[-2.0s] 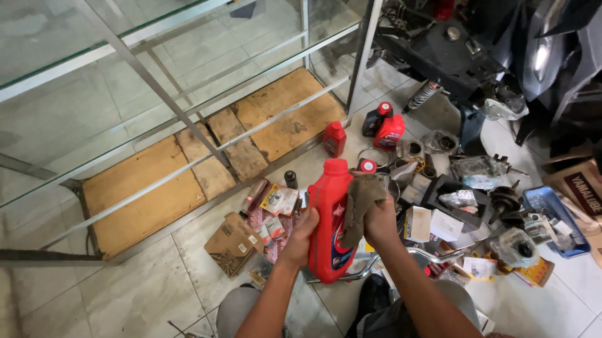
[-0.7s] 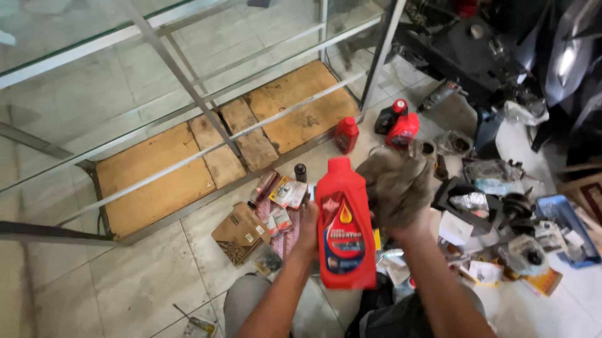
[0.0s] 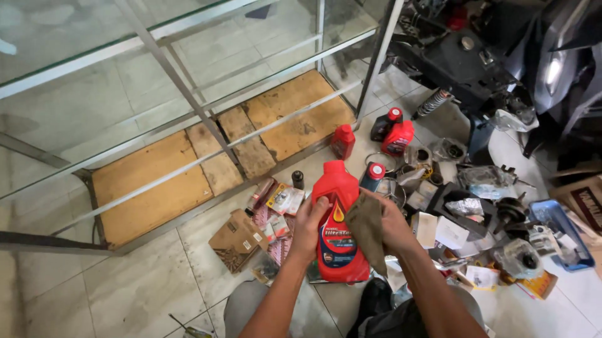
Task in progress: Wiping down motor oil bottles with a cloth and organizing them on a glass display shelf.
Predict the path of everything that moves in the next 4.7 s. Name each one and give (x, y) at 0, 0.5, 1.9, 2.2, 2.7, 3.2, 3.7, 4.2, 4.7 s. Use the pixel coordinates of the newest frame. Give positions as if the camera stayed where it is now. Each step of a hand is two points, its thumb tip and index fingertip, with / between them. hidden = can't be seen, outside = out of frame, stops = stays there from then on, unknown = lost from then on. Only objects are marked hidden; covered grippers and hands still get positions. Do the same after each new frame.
large red motor oil bottle: (339, 223) (342, 221) (339, 214) (339, 222) (343, 231) (338, 228) (307, 191) (336, 219) (339, 225)
dirty brown cloth: (368, 227) (380, 212) (371, 209) (374, 207) (381, 217) (377, 226) (340, 230) (373, 220) (375, 222)
left hand: (328, 199)/(330, 193) (334, 200)/(329, 183) (351, 219)/(333, 186) (340, 215)/(330, 186) (338, 223)/(337, 191) (326, 209)/(330, 184) (298, 182)/(288, 171) (352, 244)/(335, 185) (356, 255)/(340, 187)
right hand: (361, 212)/(356, 191) (368, 209)/(367, 196) (365, 197)/(357, 178) (370, 186)/(359, 176) (372, 183)/(358, 186) (354, 196)/(349, 178) (323, 232)/(332, 190) (346, 215)/(355, 175) (344, 231)/(344, 199)

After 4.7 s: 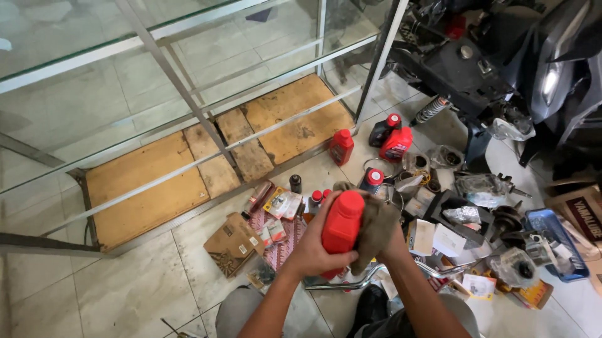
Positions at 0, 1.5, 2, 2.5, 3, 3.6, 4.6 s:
large red motor oil bottle: (340, 230) (320, 207) (312, 198) (318, 199) (333, 205) (336, 217) (307, 214)
dirty brown cloth: (375, 228) (328, 250) (318, 253) (324, 249) (337, 244) (348, 236) (386, 220)
left hand: (357, 260)/(342, 192) (316, 203)/(314, 188) (303, 190)/(307, 177) (306, 176)/(310, 170) (328, 188)/(323, 174) (332, 197)/(326, 176) (292, 182)/(286, 171)
right hand: (345, 236)/(345, 205) (329, 253)/(337, 209) (327, 264)/(327, 216) (329, 247)/(331, 213) (337, 232)/(352, 184) (337, 224)/(346, 190) (412, 231)/(414, 228)

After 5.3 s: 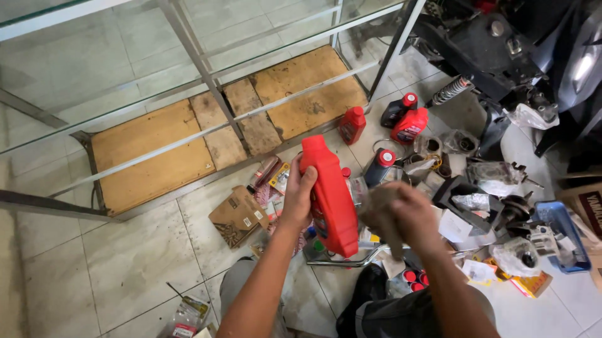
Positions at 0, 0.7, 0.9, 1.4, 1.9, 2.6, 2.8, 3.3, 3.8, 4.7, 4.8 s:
large red motor oil bottle: (330, 197) (330, 198) (350, 224) (335, 203) (328, 186) (319, 174) (322, 176) (355, 212) (334, 188) (331, 182) (332, 183)
dirty brown cloth: (382, 214) (347, 209) (372, 196) (363, 221) (356, 243) (357, 230) (349, 211) (374, 215) (345, 226) (354, 242) (354, 244)
left hand: (316, 166)/(314, 150) (329, 172)/(312, 154) (348, 191)/(334, 171) (320, 169)/(307, 161) (307, 166)/(307, 166) (298, 163)/(300, 145) (284, 166)/(305, 157) (340, 182)/(355, 175) (319, 158)/(323, 155) (300, 159)/(323, 160) (299, 160)/(322, 158)
right hand: (387, 213)/(380, 192) (346, 210)/(348, 204) (359, 196)/(364, 190) (346, 199)/(354, 194) (369, 191)/(367, 190) (359, 197)/(360, 195) (342, 215)/(345, 211) (362, 186)/(366, 184) (336, 221)/(337, 216) (357, 203)/(359, 200) (346, 212)/(347, 208)

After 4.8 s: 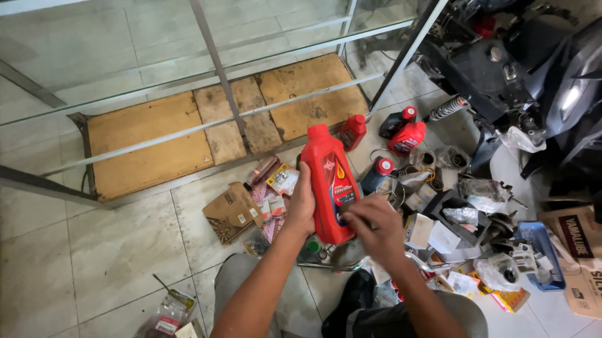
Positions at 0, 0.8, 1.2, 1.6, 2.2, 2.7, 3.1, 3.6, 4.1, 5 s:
large red motor oil bottle: (331, 186) (350, 210) (342, 193) (319, 179) (314, 177) (302, 174) (325, 182) (334, 184) (317, 182) (313, 179)
dirty brown cloth: (351, 246) (374, 186) (346, 213) (378, 235) (363, 213) (340, 237) (352, 245) (359, 249) (326, 250) (378, 197)
left hand: (301, 160)/(322, 161) (335, 181)/(351, 182) (325, 162)/(339, 168) (282, 152)/(316, 149) (279, 160)/(301, 154) (267, 161)/(290, 152) (299, 167)/(322, 161) (317, 172)/(329, 166) (302, 169)/(314, 162) (283, 167)/(304, 163)
right hand: (344, 214)/(346, 210) (365, 187)/(370, 185) (333, 225)/(332, 220) (427, 188)/(431, 161) (352, 204)/(349, 186) (386, 200)/(377, 185) (357, 198)/(358, 178) (364, 178)/(361, 164) (352, 175)/(347, 165) (405, 165)/(381, 163)

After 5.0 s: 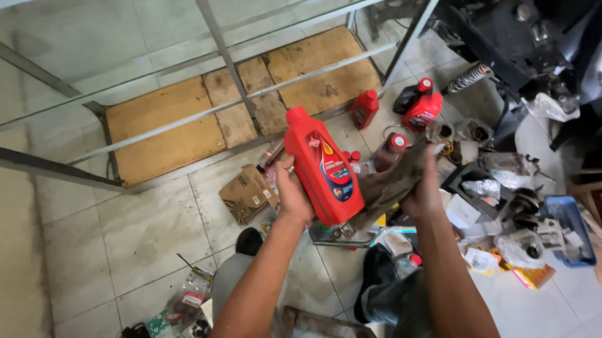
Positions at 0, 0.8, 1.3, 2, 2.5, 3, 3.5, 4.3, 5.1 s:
large red motor oil bottle: (324, 169) (344, 158) (368, 181) (340, 150) (301, 148) (359, 174) (372, 192) (329, 157) (368, 183)
dirty brown cloth: (393, 186) (410, 168) (387, 152) (382, 192) (351, 171) (376, 172) (400, 177) (338, 206) (399, 181)
left hand: (293, 158)/(314, 153) (309, 146)/(337, 147) (375, 164)/(368, 157) (316, 143)/(304, 139) (288, 137)/(291, 136) (367, 165)/(365, 154) (375, 167)/(380, 155) (309, 146)/(330, 147) (363, 174)/(361, 160)
right hand: (421, 152)/(396, 150) (436, 162)/(427, 145) (399, 168)/(388, 141) (393, 171)/(382, 164) (344, 200)/(352, 166) (355, 210)/(383, 150) (384, 190)/(408, 151) (326, 223)/(343, 195) (386, 203)/(397, 171)

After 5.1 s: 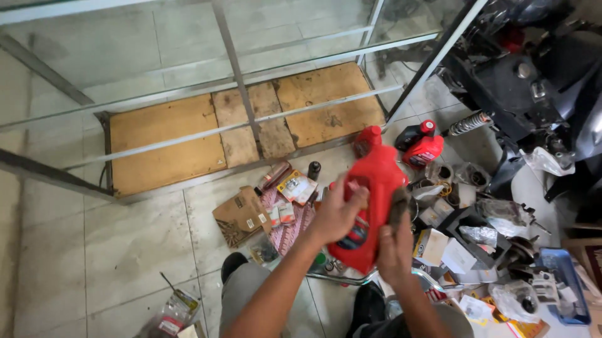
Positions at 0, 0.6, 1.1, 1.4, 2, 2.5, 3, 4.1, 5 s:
large red motor oil bottle: (368, 207) (341, 185) (317, 178) (339, 182) (367, 205) (372, 211) (369, 230) (367, 162) outside
dirty brown cloth: (399, 207) (358, 207) (354, 218) (368, 223) (403, 173) (376, 184) (394, 188) hidden outside
left hand: (364, 197)/(363, 183) (347, 169)/(330, 167) (295, 169)/(303, 170) (356, 182)/(328, 171) (375, 228)/(350, 203) (375, 235)/(353, 208) (378, 238)/(368, 212) (339, 130)/(351, 116) outside
right hand: (385, 228)/(397, 196) (347, 226)/(365, 192) (333, 235)/(358, 206) (377, 202)/(373, 195) (392, 196)/(387, 176) (388, 195)/(384, 183) (438, 185)/(430, 180) (398, 201)/(388, 173) outside

